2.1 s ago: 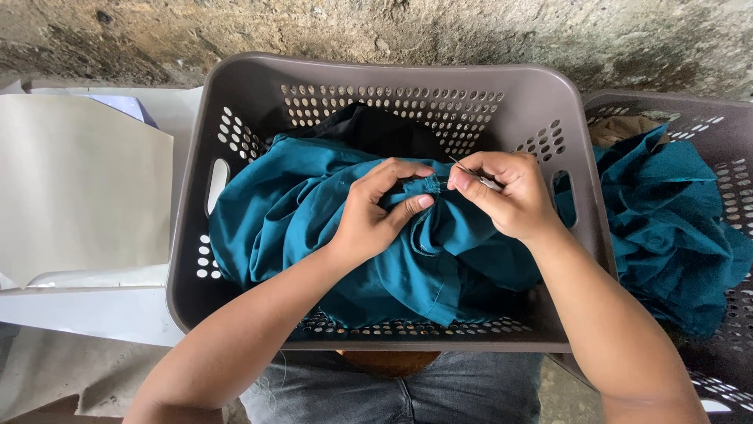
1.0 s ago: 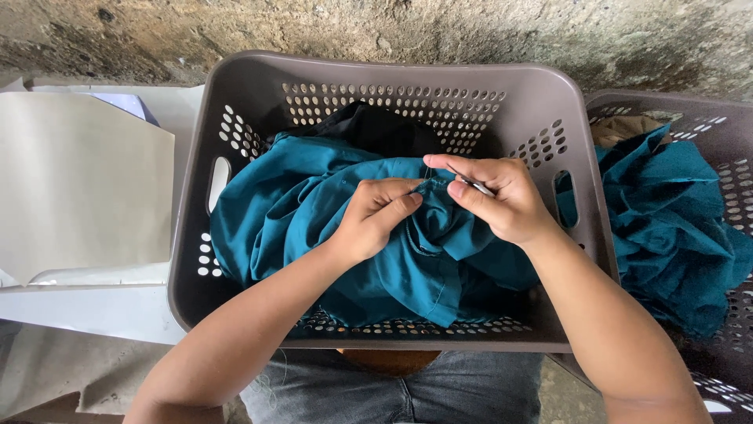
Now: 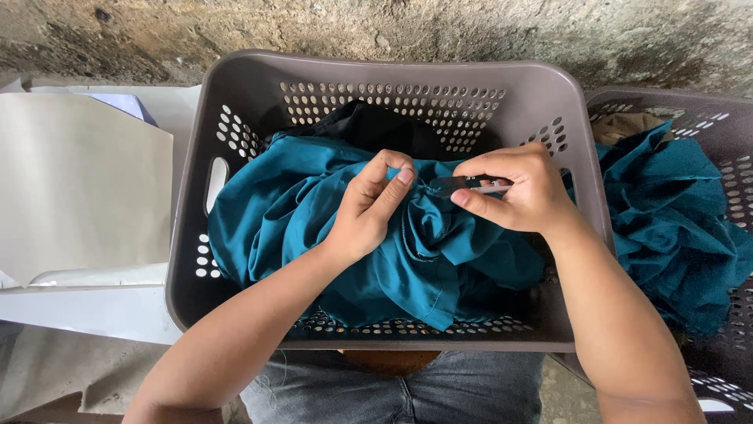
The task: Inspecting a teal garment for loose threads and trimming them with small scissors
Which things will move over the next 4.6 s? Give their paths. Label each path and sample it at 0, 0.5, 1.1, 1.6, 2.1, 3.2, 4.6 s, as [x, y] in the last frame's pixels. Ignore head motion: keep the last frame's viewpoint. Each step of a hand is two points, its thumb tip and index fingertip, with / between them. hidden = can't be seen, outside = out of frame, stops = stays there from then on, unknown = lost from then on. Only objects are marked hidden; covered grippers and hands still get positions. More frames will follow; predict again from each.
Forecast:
small black thread scissors: [468, 184] [457, 189] [477, 179] [478, 180] [488, 170] [483, 177] [455, 192]
left hand: [406, 172]/[417, 173] [410, 170]/[419, 170] [406, 177]/[412, 195] [431, 212]/[404, 201] [430, 210]/[400, 197] [410, 194]/[407, 174] [408, 204]/[423, 182]
right hand: [452, 192]/[450, 180] [437, 198]/[440, 177] [454, 182]/[463, 199] [454, 180]/[470, 202] [466, 169]/[458, 183] [457, 189]/[460, 197] [444, 195]/[448, 187]

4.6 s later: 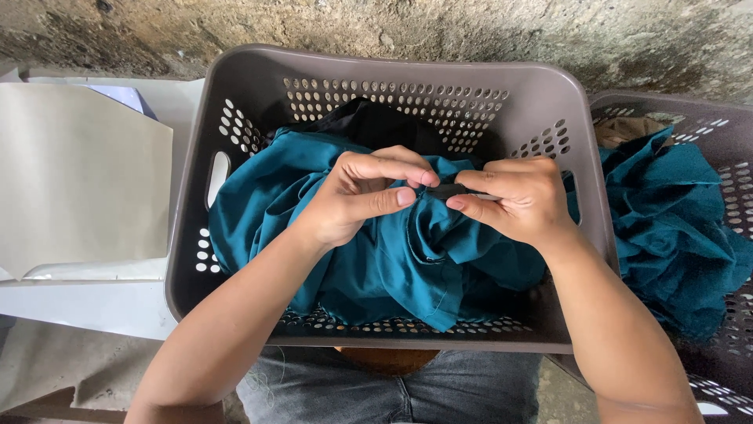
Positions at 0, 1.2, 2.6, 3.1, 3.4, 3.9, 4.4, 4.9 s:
small black thread scissors: [461, 191] [469, 184] [541, 182] [553, 179] [535, 180] [545, 185] stops
left hand: [417, 202]/[431, 179] [390, 153]/[404, 144] [425, 210]/[409, 201] [421, 210]/[408, 201] [421, 208]/[408, 199] [421, 211]/[408, 201] [419, 214]/[408, 207] [420, 215]/[409, 208]
right hand: [450, 193]/[455, 186] [457, 188]/[461, 187] [469, 192]/[532, 200] [491, 193]/[541, 209] [471, 198]/[530, 205] [477, 199]/[534, 205] [473, 194]/[528, 204] [476, 194]/[533, 211]

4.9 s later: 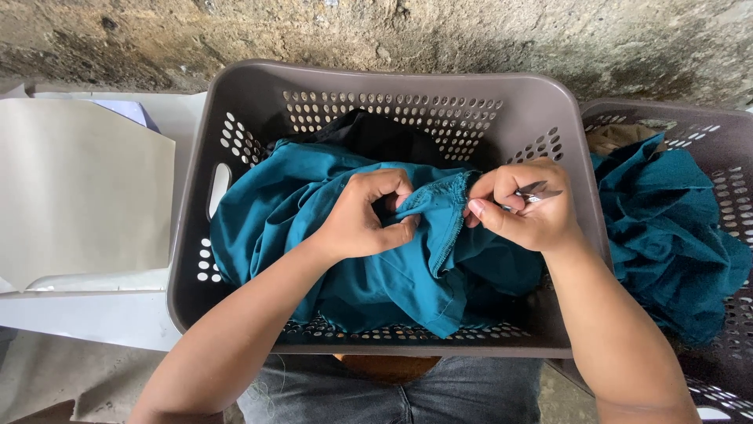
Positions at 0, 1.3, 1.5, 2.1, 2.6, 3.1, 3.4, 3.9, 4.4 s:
small black thread scissors: [533, 193] [540, 196] [508, 231] [522, 220] [524, 229] [519, 231] [523, 221] [517, 228] [506, 227]
left hand: [416, 221]/[405, 215] [421, 226]/[413, 211] [441, 233]/[431, 202] [430, 258]/[440, 215] [429, 228]/[442, 209] [429, 226]/[440, 215] [427, 225]/[440, 224] [421, 225]/[441, 217] [420, 224]/[439, 219]
right hand: [470, 201]/[524, 217] [461, 202]/[529, 216] [434, 226]/[491, 243] [439, 225]/[512, 234] [441, 227]/[509, 240] [445, 220]/[504, 240] [444, 214]/[510, 234] [441, 225]/[506, 239] [440, 216]/[499, 238]

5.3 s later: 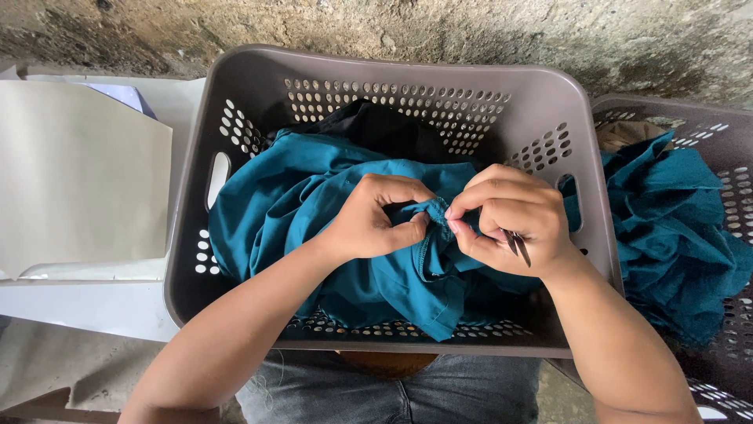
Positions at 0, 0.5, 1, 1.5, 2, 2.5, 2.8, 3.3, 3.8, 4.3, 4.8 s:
teal garment: [371, 231] [370, 231] [368, 231] [372, 232] [373, 231] [370, 230] [371, 230] [371, 228] [370, 229] [372, 231] [373, 253]
small black thread scissors: [515, 243] [528, 198] [542, 184] [554, 206] [528, 214] [526, 212] [487, 191] [462, 194] [460, 199] [469, 209] [524, 193]
left hand: [430, 216]/[446, 214] [430, 216]/[447, 212] [426, 212]/[442, 211] [428, 214]/[443, 213] [443, 221]/[444, 213] [440, 218]/[443, 211] [439, 208]/[438, 207] [436, 203]/[436, 203] [437, 205]/[437, 205] [419, 180]/[435, 207] [426, 205]/[428, 202]
right hand: [451, 213]/[506, 243] [461, 200]/[514, 222] [474, 192]/[526, 212] [471, 205]/[536, 224] [453, 209]/[512, 233] [457, 201]/[511, 229] [474, 197]/[473, 183] [452, 195]/[448, 184] [452, 192]/[449, 190] [437, 204]/[439, 193] [459, 239]/[518, 204]

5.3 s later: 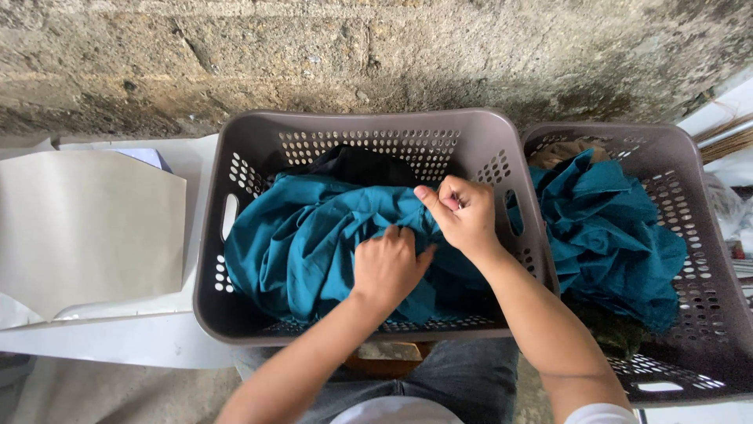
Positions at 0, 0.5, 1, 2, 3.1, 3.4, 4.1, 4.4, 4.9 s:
teal garment: [353, 245] [364, 255] [373, 238] [354, 251] [358, 253] [360, 254] [365, 252] stops
small black thread scissors: [456, 203] [530, 212] [611, 202] [497, 285] [474, 383] [467, 343] [467, 331] [492, 344] [455, 377]
left hand: [432, 249]/[402, 252] [402, 263]/[385, 235] [313, 298]/[303, 278] [261, 286]/[258, 277] [388, 369]/[384, 365] [392, 357]/[371, 321] [400, 357]/[404, 345] [399, 347]/[401, 339] [402, 343]/[405, 339]
right hand: [417, 186]/[458, 214] [444, 238]/[514, 233] [592, 171]/[598, 202] [436, 282]/[488, 300] [402, 344]/[448, 365] [404, 332]/[453, 350] [408, 335]/[459, 342] [431, 331]/[477, 354] [407, 335]/[445, 365]

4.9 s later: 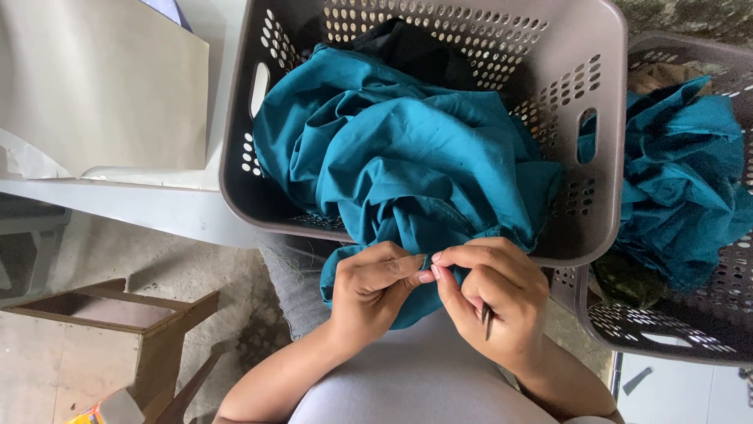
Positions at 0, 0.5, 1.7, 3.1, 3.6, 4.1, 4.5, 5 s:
small black thread scissors: [487, 319] [506, 278] [456, 281] [453, 273] [453, 278] [453, 276] [456, 280] [451, 276]
right hand: [438, 268]/[477, 305] [458, 268]/[490, 289] [454, 288]/[464, 271] stops

